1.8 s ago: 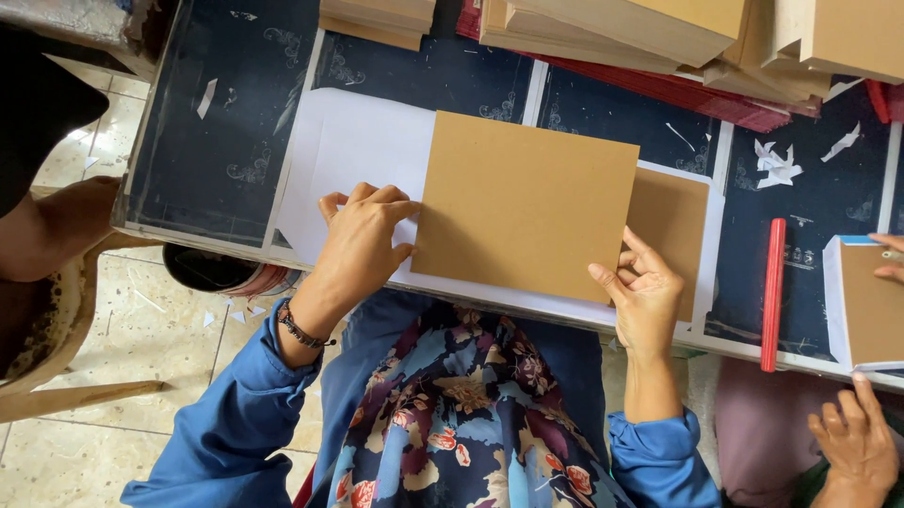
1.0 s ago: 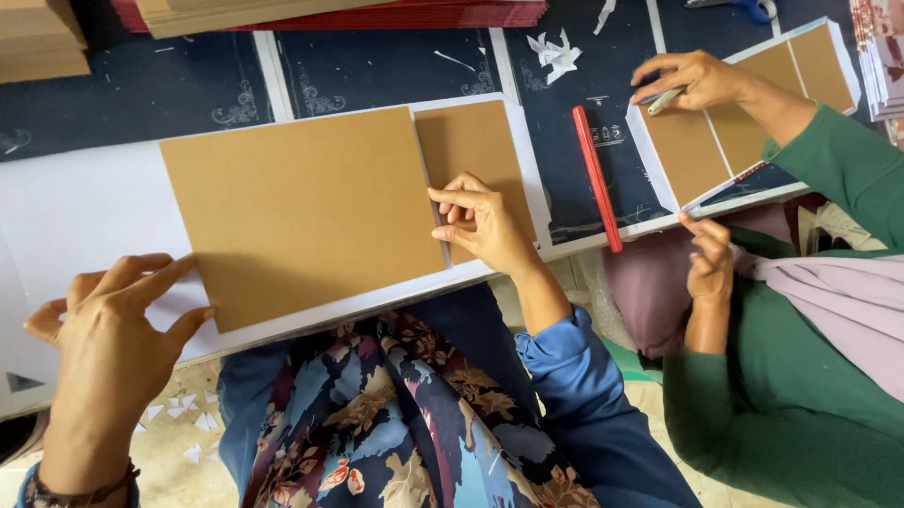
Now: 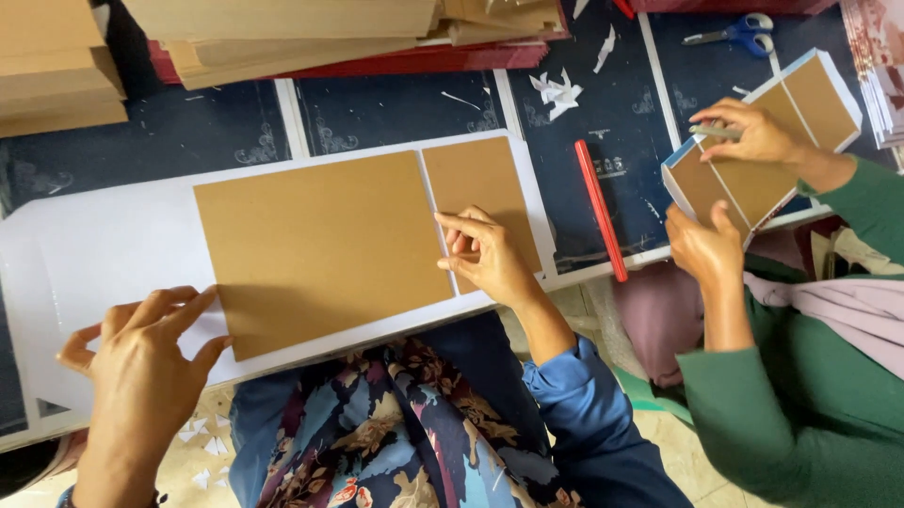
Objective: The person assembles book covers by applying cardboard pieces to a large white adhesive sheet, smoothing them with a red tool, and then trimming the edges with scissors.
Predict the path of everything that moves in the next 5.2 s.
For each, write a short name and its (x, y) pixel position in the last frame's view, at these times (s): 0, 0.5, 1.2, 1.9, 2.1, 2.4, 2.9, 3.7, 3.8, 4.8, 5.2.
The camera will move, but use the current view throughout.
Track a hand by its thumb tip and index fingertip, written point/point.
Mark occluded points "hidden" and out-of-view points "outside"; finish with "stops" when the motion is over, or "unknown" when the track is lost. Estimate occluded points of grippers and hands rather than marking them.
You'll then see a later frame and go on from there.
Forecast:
large tan cardboard panel: (325, 251) (324, 256) (334, 254) (375, 234) stops
medium brown cardboard panel: hidden outside outside outside (91, 35) (176, 150) (188, 281) (199, 285) (199, 283) (206, 288) (213, 288)
left hand: (225, 340)/(215, 298) (226, 344)/(225, 301) (244, 342)/(245, 306) (42, 23)/outside unknown
right hand: (440, 265)/(434, 219) (443, 269)/(432, 224) (460, 269)/(451, 226) (479, 224)/(472, 198) (481, 224)/(474, 192) (362, 260)/(359, 221) (289, 327)/(285, 285) (294, 331)/(286, 291) (294, 331)/(286, 291) (297, 328)/(281, 289) (303, 330)/(288, 287)

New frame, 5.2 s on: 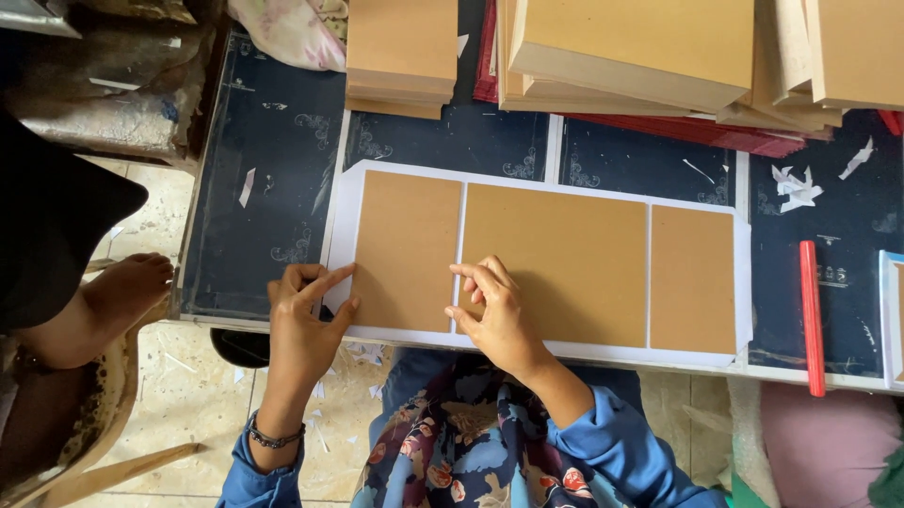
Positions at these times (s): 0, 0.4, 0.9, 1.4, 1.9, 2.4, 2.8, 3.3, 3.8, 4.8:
medium brown cardboard panel: (407, 251) (406, 251) (406, 246) (410, 227) stops
red smoothing stick: (812, 317) (812, 317) (812, 317) (812, 317) (812, 317) (812, 317) (812, 317) (812, 317) (780, 253) (467, 228)
left hand: (354, 305)/(350, 271) (353, 306)/(352, 268) (351, 300)/(350, 263) (323, 270)/(325, 247) (616, 294)/(621, 263) (631, 304)/(626, 249) (630, 301)/(626, 247) (627, 302)/(623, 244) (566, 361)/(590, 325) (408, 301)/(390, 254)
right hand: (450, 312)/(453, 270) (453, 311)/(455, 261) (445, 308)/(450, 255) (661, 253)/(661, 239) (705, 281)/(721, 250) (703, 279)/(711, 245) (701, 279)/(708, 243) (705, 275)/(713, 243) (764, 243)/(776, 218) (437, 230)/(421, 209)

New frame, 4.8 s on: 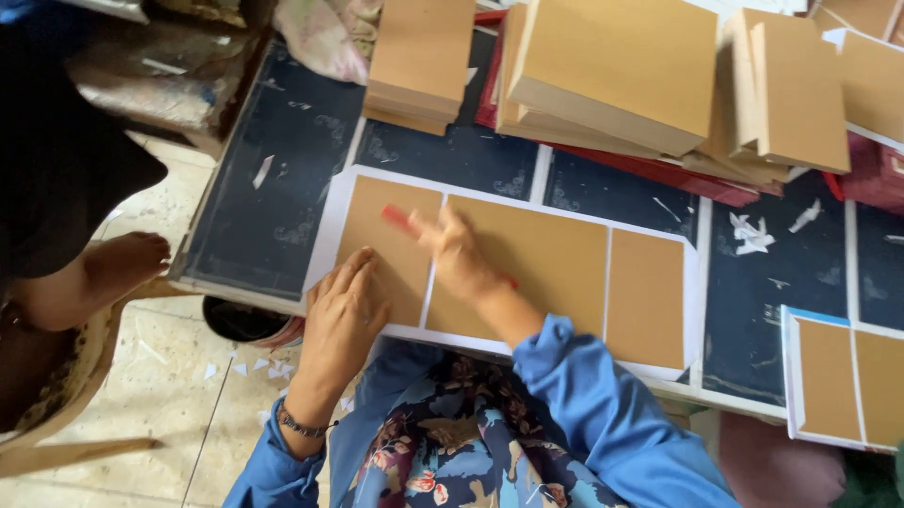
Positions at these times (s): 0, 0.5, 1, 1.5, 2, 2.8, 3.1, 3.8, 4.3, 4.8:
red smoothing stick: (449, 248) (570, 320) (667, 298) (725, 285) stops
blue-handled scissors: outside outside outside outside outside outside (847, 205) (856, 212) (875, 373) (784, 459)
left hand: (385, 311)/(373, 264) (382, 302)/(370, 257) (483, 372)/(494, 314) (471, 339)/(482, 296) (467, 319)/(444, 267) (457, 312)/(434, 260) (457, 332)/(439, 268) (477, 328)/(476, 284) (563, 403)/(564, 390) (578, 387)/(576, 387)
right hand: (421, 248)/(409, 227) (568, 288)/(566, 281) (660, 283)/(658, 258) (738, 267)/(747, 246) (850, 205)/(858, 192) (892, 226)/(861, 208) (835, 206)/(836, 200) (863, 250)/(865, 247) (799, 398)/(803, 400) (643, 435)/(668, 433)

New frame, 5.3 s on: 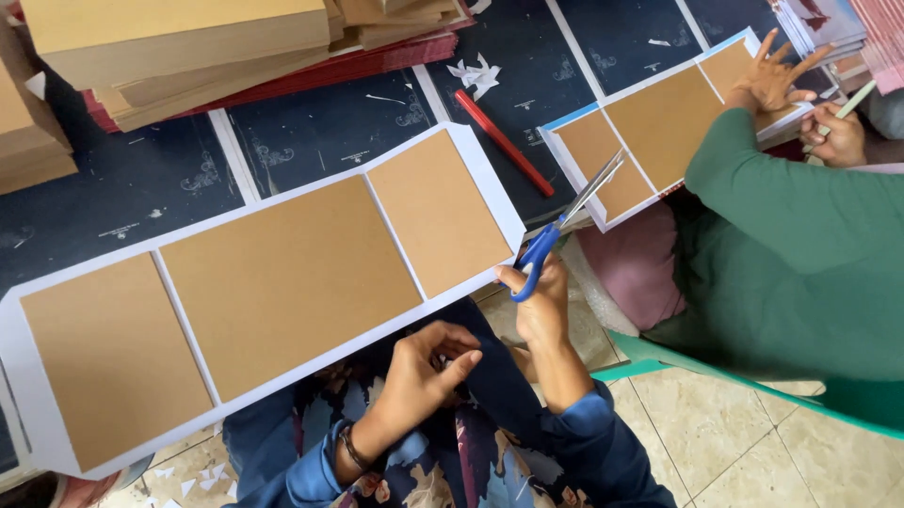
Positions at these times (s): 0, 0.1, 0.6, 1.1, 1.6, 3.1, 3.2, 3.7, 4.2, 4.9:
large tan cardboard panel: (288, 286) (289, 284) (275, 272) (264, 268) (266, 269) (267, 269) stops
narrow brown cardboard panel: (439, 214) (441, 212) (429, 190) (417, 183) (418, 181) (420, 182) (420, 182) (420, 180) (421, 182) (426, 188)
large white adhesive sheet: (268, 295) (270, 292) (257, 282) (248, 279) (250, 279) (251, 280) stops
blue-handled scissors: (558, 226) (565, 221) (538, 271) (504, 273) (502, 271) (500, 274) (502, 272) (502, 270) (503, 270) (511, 253)
left hand: (472, 341)/(467, 337) (452, 314)/(461, 311) (437, 264)/(441, 261) (429, 260)/(441, 258) (429, 259)/(444, 259) (433, 256)/(446, 259) (433, 256)/(446, 260) (434, 257)/(446, 258) (434, 259)/(443, 254) (437, 265)/(447, 258)
right hand: (491, 268)/(516, 257) (494, 270)/(519, 257) (515, 305)/(509, 310) (488, 313)/(475, 319) (484, 310)/(473, 317) (484, 313)/(475, 322) (486, 310)/(477, 319) (483, 305)/(478, 320) (476, 306)/(477, 324) (482, 290)/(483, 309)

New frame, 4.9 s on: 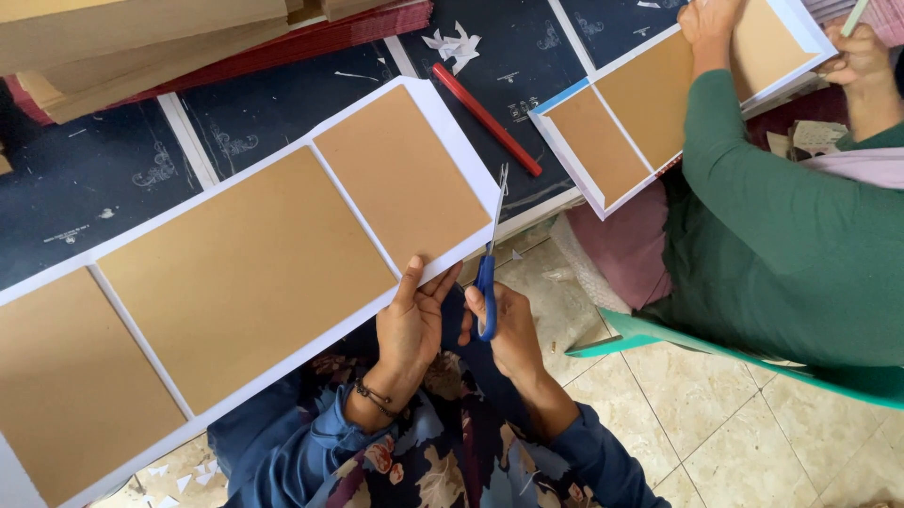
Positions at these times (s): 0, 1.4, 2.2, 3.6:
large tan cardboard panel: (246, 277) (170, 315) (170, 313) (273, 317)
medium brown cardboard panel: (82, 378) (22, 263) (27, 258) (46, 327)
narrow brown cardboard panel: (403, 181) (369, 326) (368, 328) (439, 314)
large white adhesive sheet: (230, 288) (159, 314) (160, 312) (251, 318)
blue-handled scissors: (490, 253) (482, 294) (470, 293) (517, 226)
left hand: (416, 264)/(426, 256) (326, 401)/(313, 364) (324, 403)/(313, 369) (77, 400)/(42, 387)
right hand: (463, 290)/(465, 309) (506, 329)/(512, 338) (486, 334)/(502, 339) (480, 290)/(482, 257)

